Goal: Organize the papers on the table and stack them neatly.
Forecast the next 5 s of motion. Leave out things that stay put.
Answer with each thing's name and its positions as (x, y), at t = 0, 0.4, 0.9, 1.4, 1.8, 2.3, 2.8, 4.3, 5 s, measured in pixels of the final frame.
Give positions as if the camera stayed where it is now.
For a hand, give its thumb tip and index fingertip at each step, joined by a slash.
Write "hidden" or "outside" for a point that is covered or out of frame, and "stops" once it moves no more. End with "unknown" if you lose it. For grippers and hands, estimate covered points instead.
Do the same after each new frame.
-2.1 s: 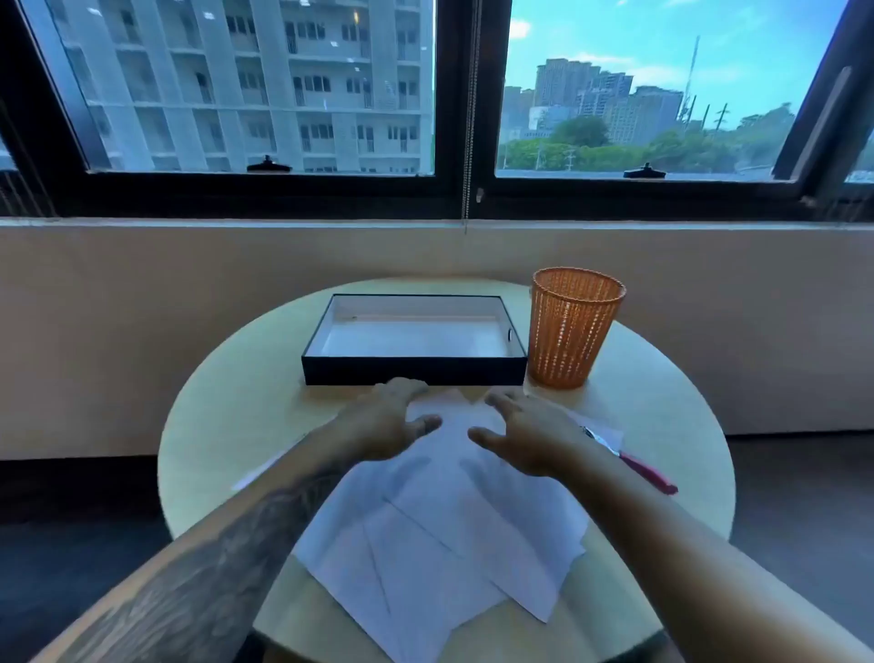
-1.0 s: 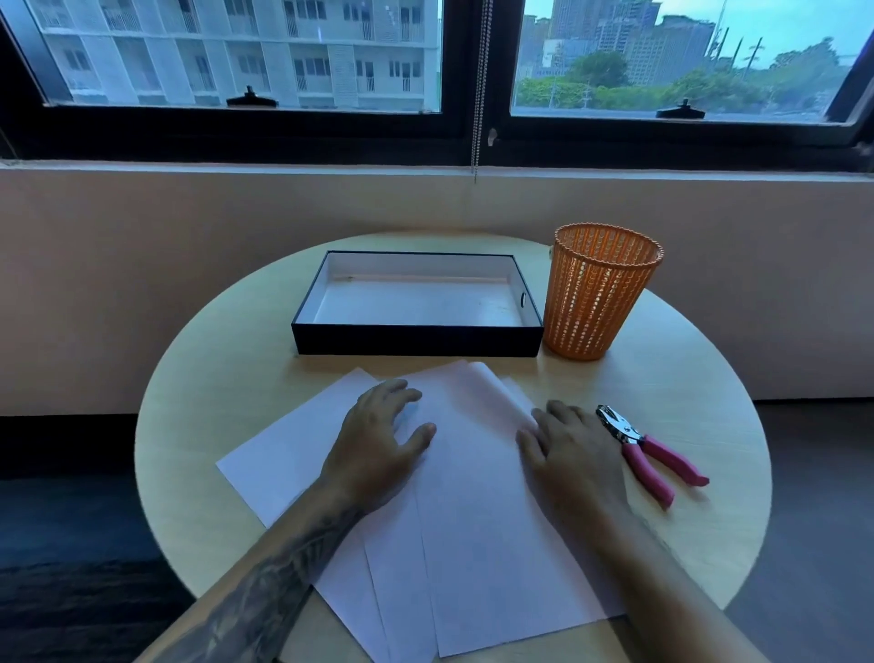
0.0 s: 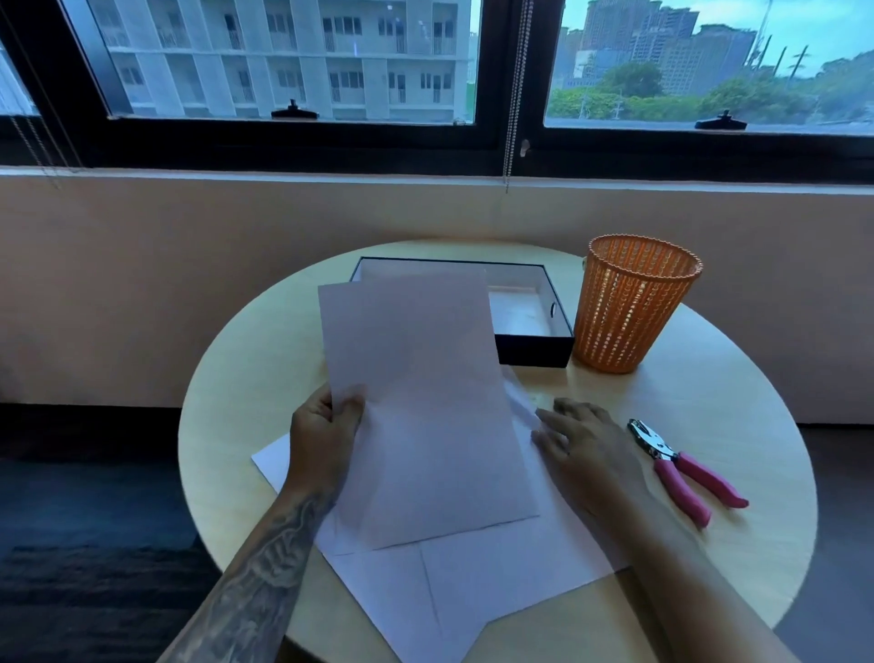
white paper sheet: (423, 407) (421, 402) (386, 380) (375, 421) hidden hidden hidden hidden hidden
white paper sheet: (512, 550) (557, 407) (578, 374) (482, 440) (439, 431) (394, 382) (411, 402) hidden hidden
white paper sheet: (382, 574) (382, 574) (382, 574) (382, 574) (382, 574) (462, 563) (538, 508) (454, 452) (518, 358)
left hand: (360, 388)/(374, 387) (355, 391)/(366, 390) (333, 405)/(352, 393) (356, 400)/(376, 386) (380, 404)/(381, 382) (330, 388)/(334, 367) (352, 395)/(353, 377) (382, 401)/(387, 383) (411, 371)/(410, 355)
right hand: (541, 429)/(537, 412) (614, 399)/(626, 374) (654, 371)/(660, 353) (553, 412)/(542, 388) (515, 409)/(522, 364) (529, 447)/(516, 424) (568, 439)/(565, 417) (524, 413)/(525, 385) (567, 381)/(574, 368)

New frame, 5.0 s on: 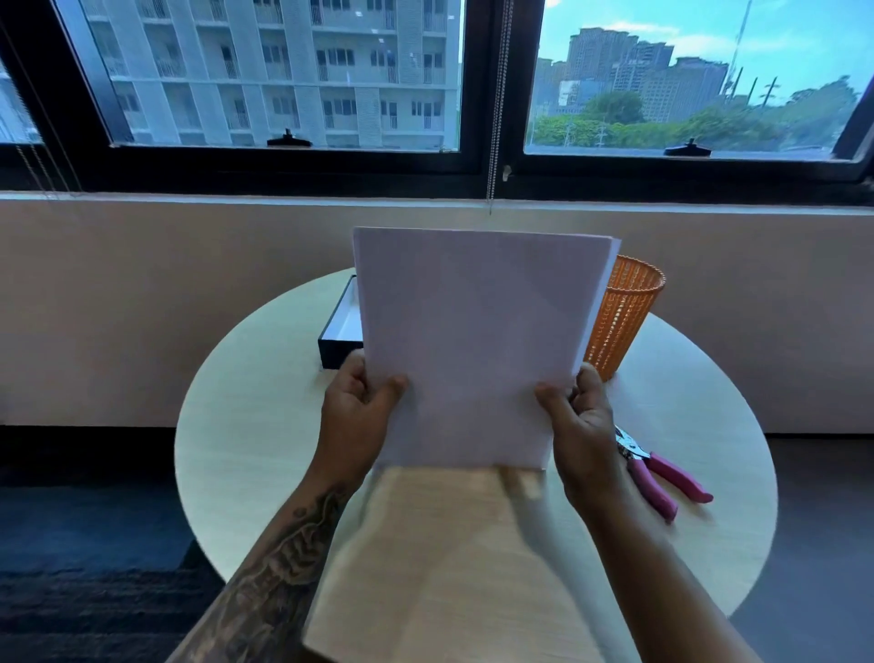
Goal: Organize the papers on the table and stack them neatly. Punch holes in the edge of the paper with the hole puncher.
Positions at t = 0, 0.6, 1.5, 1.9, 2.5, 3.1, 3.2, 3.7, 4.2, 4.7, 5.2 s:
white paper sheet: (475, 349) (459, 392) (461, 386) (471, 379) (441, 342) (411, 340) (408, 341) (403, 346) (393, 300) (395, 274) (397, 268)
pink-handled hole puncher: (649, 466) (649, 466) (649, 466) (649, 466) (618, 462) (595, 458) (607, 464) (549, 454) (534, 464) (509, 477) (509, 475)
left hand: (397, 377)/(397, 363) (410, 344)/(425, 336) (358, 392)/(362, 374) (356, 368)/(329, 355) (446, 404)/(438, 395) (424, 396)/(419, 394) (421, 400)/(419, 393) (412, 396)/(411, 388) (409, 357)/(405, 350) (413, 345)/(417, 352) (411, 343)/(416, 350)
right hand: (541, 385)/(546, 372) (558, 358)/(553, 342) (560, 395)/(562, 373) (555, 391)/(549, 388) (532, 411)/(526, 410) (590, 467)/(600, 434) (598, 473)/(619, 448) (567, 438)/(523, 464) (541, 443)/(502, 486) (514, 460)/(496, 499) (513, 459)/(496, 496)

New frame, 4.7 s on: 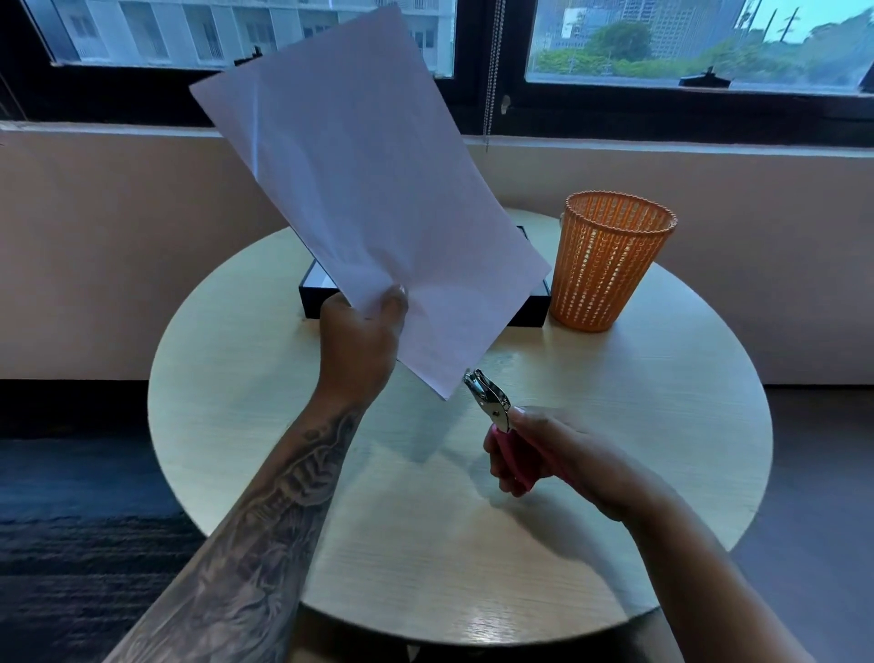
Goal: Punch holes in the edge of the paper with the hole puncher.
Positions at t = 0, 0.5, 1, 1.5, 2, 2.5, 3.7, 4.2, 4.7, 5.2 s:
white paper sheet: (376, 198) (377, 191) (390, 198) (381, 222) (375, 253) (371, 265) (359, 256) (362, 254) (354, 260) (346, 297)
pink-handled hole puncher: (505, 431) (505, 428) (507, 432) (506, 427) (495, 427) (489, 421) (515, 402) (511, 403) (504, 404) (483, 415)
left hand: (400, 289)/(405, 296) (398, 286)/(404, 294) (414, 289)/(425, 295) (406, 305)/(410, 305) (397, 322)/(398, 326) (396, 326)/(395, 325) (370, 325)/(371, 323) (375, 325)/(375, 326) (365, 333)/(363, 335) (356, 363)/(353, 367)
right hand: (509, 412)/(489, 451) (507, 410)/(489, 448) (506, 421)/(489, 452) (473, 427)/(498, 455) (465, 427)/(496, 459) (461, 418)/(491, 452) (487, 391)/(501, 427) (483, 391)/(498, 428) (475, 394)/(498, 435) (459, 413)/(491, 449)

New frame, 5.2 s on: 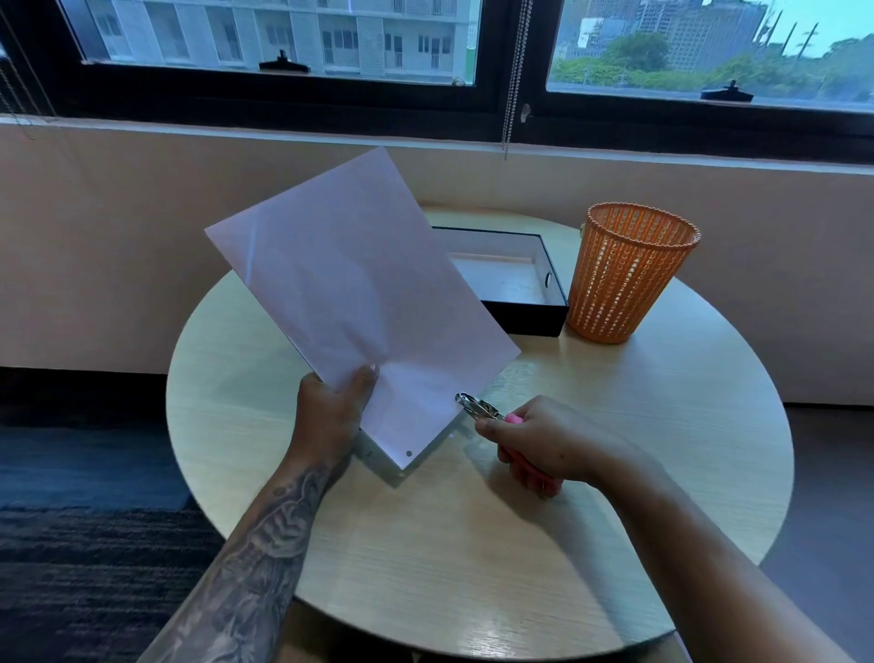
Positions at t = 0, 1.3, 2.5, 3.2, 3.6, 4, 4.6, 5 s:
white paper sheet: (366, 301) (340, 290) (482, 279) (434, 259) (399, 254) (330, 240) (349, 239) (347, 236)
pink-handled hole puncher: (503, 424) (549, 401) (595, 329) (573, 316) (556, 333) (532, 409) (524, 405) (521, 403)
left hand: (374, 366)/(371, 370) (355, 353)/(352, 347) (420, 370)/(428, 352) (505, 384)/(518, 413) (481, 373)/(490, 416) (453, 334)/(463, 377) (463, 338)/(477, 380) (464, 337)/(476, 377)
right hand: (475, 420)/(506, 458) (520, 390)/(534, 426) (541, 346)/(538, 326) (521, 335)/(517, 313) (538, 320)/(522, 340) (510, 410)/(508, 428) (501, 402)/(501, 425) (498, 399)/(497, 425)

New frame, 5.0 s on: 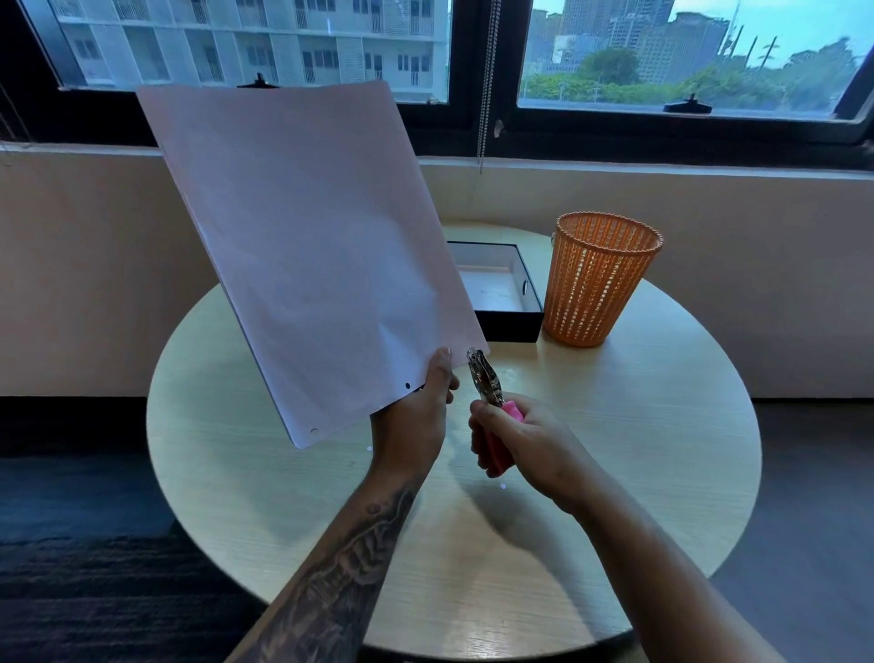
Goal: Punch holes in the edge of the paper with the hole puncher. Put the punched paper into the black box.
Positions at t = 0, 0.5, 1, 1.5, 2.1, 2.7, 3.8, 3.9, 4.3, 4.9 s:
white paper sheet: (321, 253) (330, 263) (334, 329) (319, 362) (355, 341) (467, 250) (445, 263) (445, 256) (424, 254) (459, 293)
pink-handled hole puncher: (497, 407) (488, 416) (487, 434) (491, 438) (532, 434) (540, 433) stops
left hand: (438, 346)/(452, 384) (431, 359)/(446, 398) (430, 387)/(439, 412) (427, 383)/(437, 417) (457, 369)/(456, 404) (468, 437)/(476, 417) (383, 292)/(385, 271) (379, 281)/(381, 266) (358, 252)/(357, 254) (346, 285)/(329, 264)
right hand: (474, 405)/(475, 430) (467, 407)/(472, 442) (461, 427)/(475, 461) (461, 416)/(476, 456) (515, 390)/(535, 400) (519, 321)/(523, 303) (503, 300)/(504, 283) (505, 288)/(505, 273) (526, 258)/(565, 214) (574, 266)/(569, 264)

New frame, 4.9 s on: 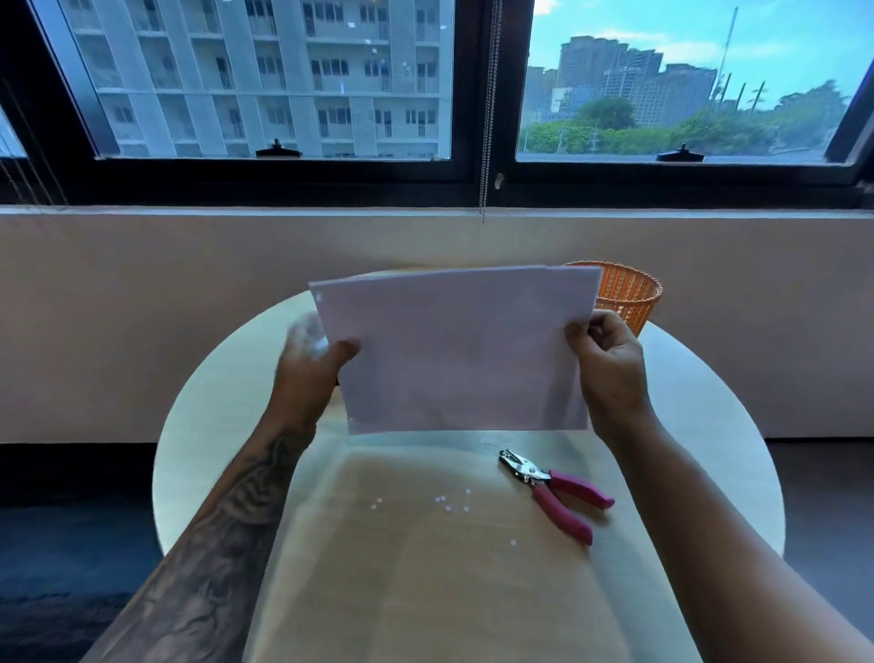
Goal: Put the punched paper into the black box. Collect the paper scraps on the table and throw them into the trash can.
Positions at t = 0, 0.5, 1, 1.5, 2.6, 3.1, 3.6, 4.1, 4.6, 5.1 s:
white paper sheet: (462, 350) (458, 348) (459, 348) (437, 271) (439, 353) stops
pink-handled hole puncher: (549, 487) (549, 487) (549, 487) (549, 487) (549, 487) (547, 474) (531, 505) stops
left hand: (351, 342)/(336, 321) (369, 361)/(370, 351) (368, 377)/(380, 363) (347, 285)/(352, 273) (381, 364)/(379, 354) (348, 492)/(369, 484) (387, 507)/(395, 503) (444, 510)/(446, 505) (385, 494)/(414, 488) (378, 494)/(411, 482)
right hand: (573, 321)/(568, 319) (552, 349)/(550, 333) (544, 375)/(534, 348) (521, 287)/(528, 271) (497, 419)/(500, 404) (551, 485)/(542, 456) (515, 523)/(515, 490) (459, 510)/(473, 487) (489, 485)/(472, 485) (490, 497)/(460, 494)

